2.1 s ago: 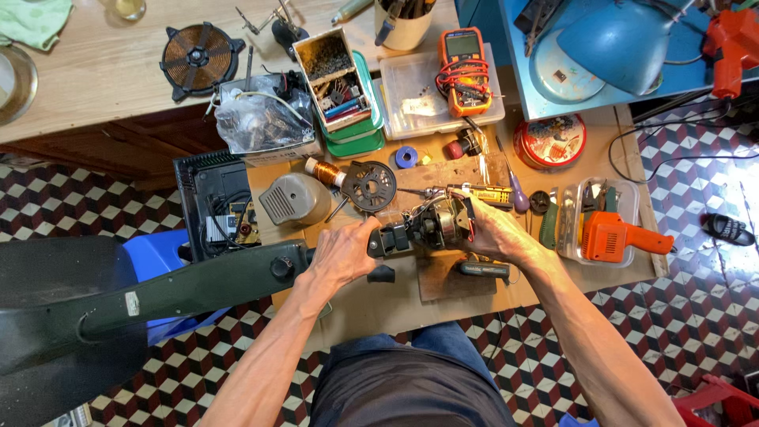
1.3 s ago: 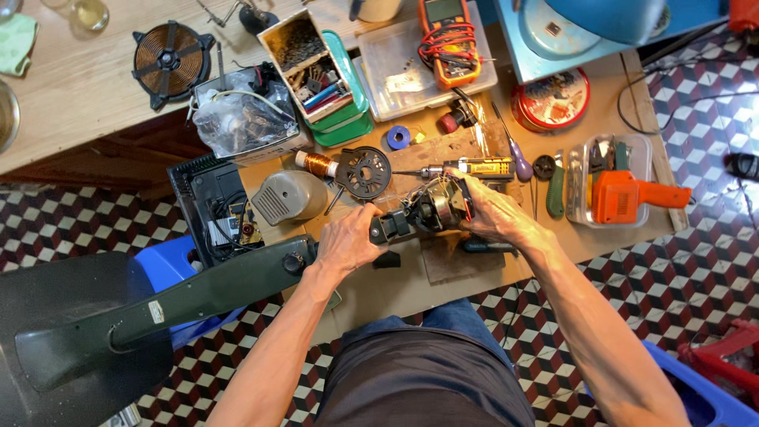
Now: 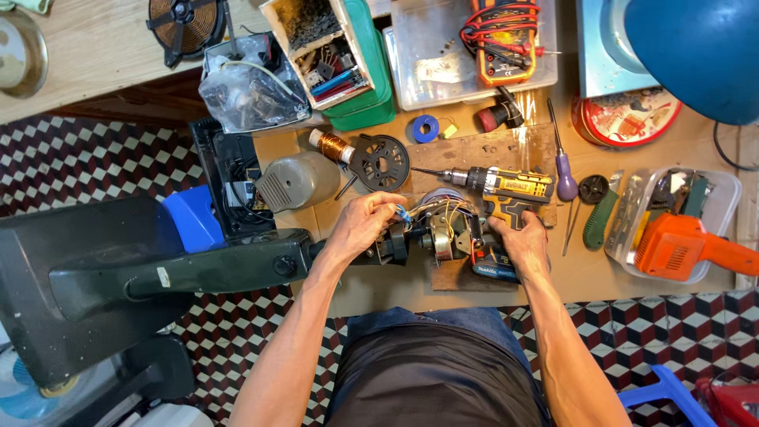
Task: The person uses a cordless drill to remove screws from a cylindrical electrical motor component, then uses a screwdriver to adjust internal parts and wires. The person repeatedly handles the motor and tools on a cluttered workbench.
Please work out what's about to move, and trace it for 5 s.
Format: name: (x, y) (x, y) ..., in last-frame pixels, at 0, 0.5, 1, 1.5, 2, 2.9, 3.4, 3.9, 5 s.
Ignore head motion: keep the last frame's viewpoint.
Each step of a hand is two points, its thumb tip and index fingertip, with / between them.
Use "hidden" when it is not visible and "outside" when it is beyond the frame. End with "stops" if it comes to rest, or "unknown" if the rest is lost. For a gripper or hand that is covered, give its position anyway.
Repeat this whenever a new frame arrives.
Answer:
yellow and black cordless drill: (512, 190) (539, 200) (641, 303) (639, 314) (577, 298) (454, 220) (454, 208) (422, 231) (383, 202)
left hand: (391, 210)/(401, 202) (394, 210)/(406, 205) (393, 208)/(404, 202) (400, 215)/(404, 201) (405, 213)/(409, 204) (439, 250)/(432, 206) (438, 250)/(433, 210) (436, 242)/(436, 209) (438, 196)/(414, 155)
right hand: (494, 223)/(508, 221) (516, 235)/(541, 219) (603, 304)/(607, 281) (588, 316)/(605, 294) (568, 324)/(583, 290) (516, 280)/(528, 239) (533, 274)/(515, 234) (544, 230)/(494, 177) (464, 188)/(428, 139)

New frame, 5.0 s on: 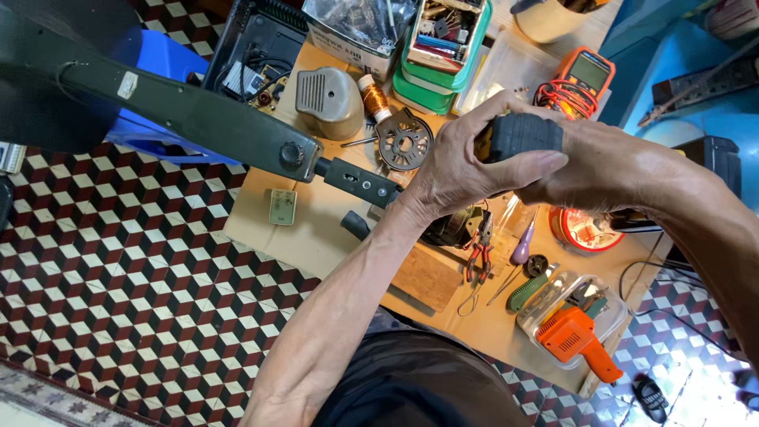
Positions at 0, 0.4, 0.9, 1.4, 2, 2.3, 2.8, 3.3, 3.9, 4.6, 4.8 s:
yellow and black cordless drill: (519, 140) (523, 128) (537, 119) (542, 111) (527, 111) (528, 107) (536, 131) (515, 165) (518, 159) (522, 156) (514, 160)
left hand: (552, 169)/(538, 130) (565, 142)/(546, 110) (576, 126)/(558, 105) (568, 120)/(548, 105) (564, 103)/(546, 90) (531, 98)/(538, 73) (441, 219)/(441, 193) (443, 228)/(443, 188) (443, 226)/(442, 189) (439, 188)/(456, 182) (439, 190)/(453, 185)
right hand: (526, 191)/(518, 137) (524, 183)/(546, 175) (526, 183)/(537, 169) (529, 183)/(530, 169) (520, 178)/(535, 174) (529, 178)/(552, 169) (524, 182)/(522, 163) (493, 202)/(500, 182) (494, 197)/(495, 176) (480, 188)/(483, 153) (479, 190)/(491, 165)

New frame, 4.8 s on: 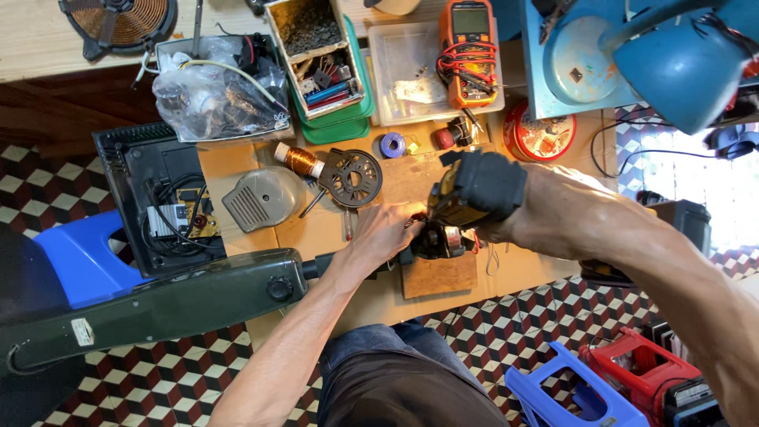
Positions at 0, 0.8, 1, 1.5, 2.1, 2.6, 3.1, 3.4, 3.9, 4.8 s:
fan with exposed cylindrical motor: (439, 238) (438, 232) (437, 226) (431, 216) (390, 202) (408, 210) (410, 213) (420, 209) (428, 221) (434, 218)
yellow and black cordless drill: (478, 190) (542, 186) (664, 266) (575, 318) (559, 332) (552, 323) (551, 313) (560, 317) (546, 316) (550, 317)
left hand: (418, 226)/(428, 213) (421, 221)/(423, 210) (417, 217)/(423, 204) (403, 195)/(410, 185) (360, 188)/(355, 182) (378, 200)/(377, 192) (378, 200)/(377, 189) (387, 193)/(390, 183) (400, 203)/(397, 191) (407, 207)/(411, 195)
right hand: (469, 240)/(459, 201) (513, 243)/(503, 174) (599, 302)/(601, 256) (554, 336)/(551, 315) (541, 347)/(533, 332) (531, 338)/(522, 327) (531, 328)/(521, 316) (529, 332)/(525, 317) (522, 330)/(516, 321) (520, 332)/(516, 316)

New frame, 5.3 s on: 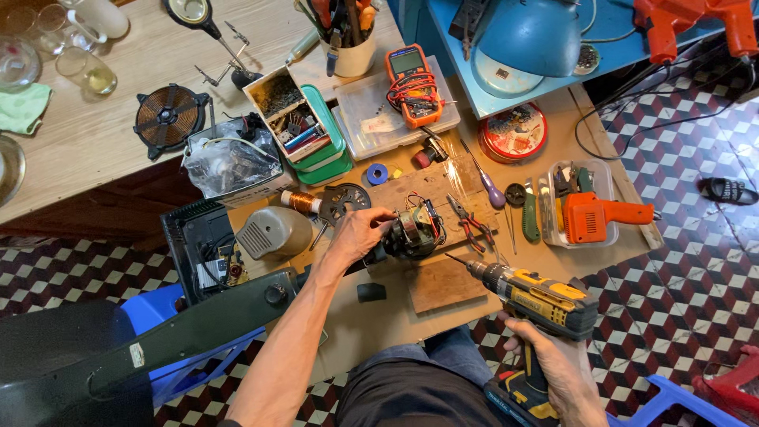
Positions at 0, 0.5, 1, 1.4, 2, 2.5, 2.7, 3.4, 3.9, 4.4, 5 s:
yellow and black cordless drill: (546, 301) (545, 301) (530, 299) (531, 303) (534, 303) (534, 302) (533, 302) (537, 306) (545, 313) (575, 303) (578, 280)
long thin metal screw: hidden hidden hidden hidden hidden hidden hidden (358, 184) (529, 199) (453, 195) (434, 194)
left hand: (392, 223)/(394, 215) (382, 222)/(383, 219) (374, 221)/(376, 215) (370, 220)/(369, 221) (361, 223)/(364, 224) (359, 218)/(362, 217) (357, 216)/(360, 213) (338, 176)/(337, 176) (491, 201)/(492, 200) (452, 198)/(452, 199) (412, 192)/(418, 199)
right hand: (513, 322)/(514, 306) (514, 322)/(513, 310) (505, 318)/(505, 302) (507, 322)/(501, 315) (511, 322)/(505, 313) (512, 321)/(506, 314) (511, 322)/(505, 317) (514, 323)/(508, 315) (524, 329)/(519, 314) (556, 318)/(545, 308) (564, 294)/(553, 290)

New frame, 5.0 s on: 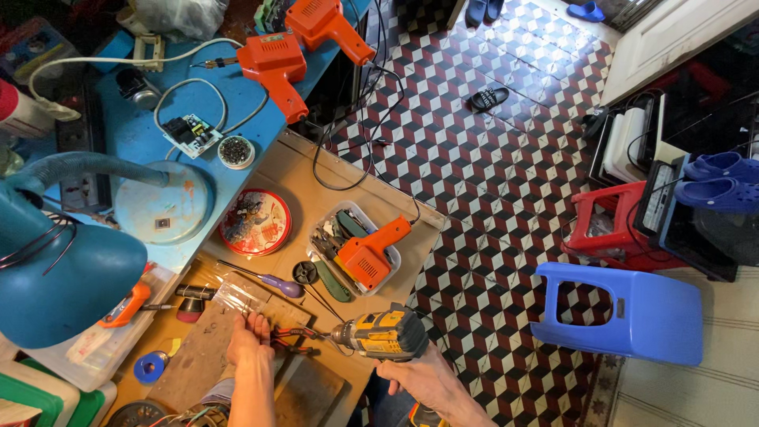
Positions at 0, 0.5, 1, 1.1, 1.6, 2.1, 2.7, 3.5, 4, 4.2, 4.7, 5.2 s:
fan with exposed cylindrical motor: (199, 416) (199, 416) (199, 416) (199, 416) (199, 416) (199, 416) (222, 399) (224, 384) (224, 394) stops
yellow and black cordless drill: (387, 334) (383, 332) (389, 347) (391, 353) (393, 389) (376, 398) (361, 418) (308, 399) (277, 400) (277, 393) (295, 367) (281, 370)
left hand: (235, 312)/(247, 311) (237, 315)/(247, 313) (296, 352)/(301, 340) (296, 362)/(301, 349) outside outside/(163, 419) (234, 415)/(175, 388) (246, 396)/(188, 376) (254, 406)/(178, 391) (252, 404)/(179, 386) stops
right hand: (379, 366)/(375, 359) (378, 364)/(373, 357) (379, 384)/(372, 370) (380, 392)/(376, 375) outside/(370, 407) outside/(361, 422) outside outside/(310, 416) outside/(288, 402) outside/(286, 396) (306, 419)/(304, 372) (290, 417)/(300, 384)

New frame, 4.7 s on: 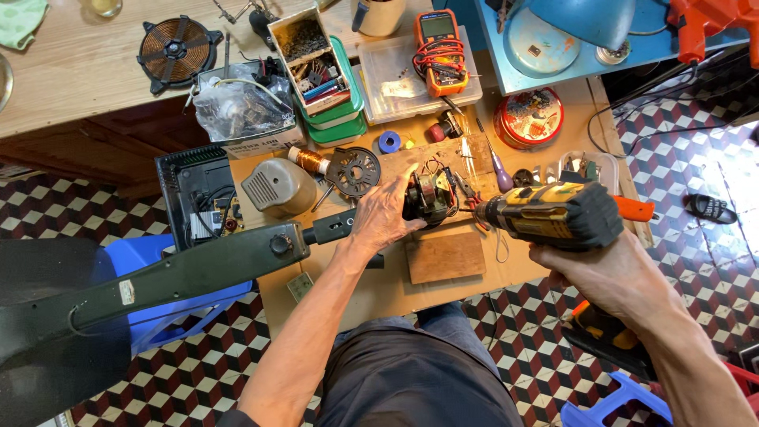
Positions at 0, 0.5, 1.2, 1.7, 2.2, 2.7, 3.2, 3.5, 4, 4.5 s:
yellow and black cordless drill: (555, 215) (544, 208) (546, 206) (551, 203) (551, 202) (522, 163) (515, 177) (491, 187) (478, 173) (496, 165)
left hand: (423, 228)/(413, 163) (422, 224)/(411, 161) (424, 224)/(411, 161) (422, 226)/(411, 162) (423, 226)/(413, 162) (423, 225)/(412, 163) (438, 219)/(417, 168) (436, 222)/(421, 170) (429, 217)/(409, 173) (423, 212)/(402, 175)
right hand: (532, 253)/(539, 228) (522, 241)/(530, 233) (523, 241)/(531, 234) (524, 237)/(530, 227) (527, 239)/(533, 228) (520, 208)/(510, 172) (524, 214)/(522, 195) (511, 222)/(517, 206) (509, 217)/(509, 204) (521, 211)/(525, 188)

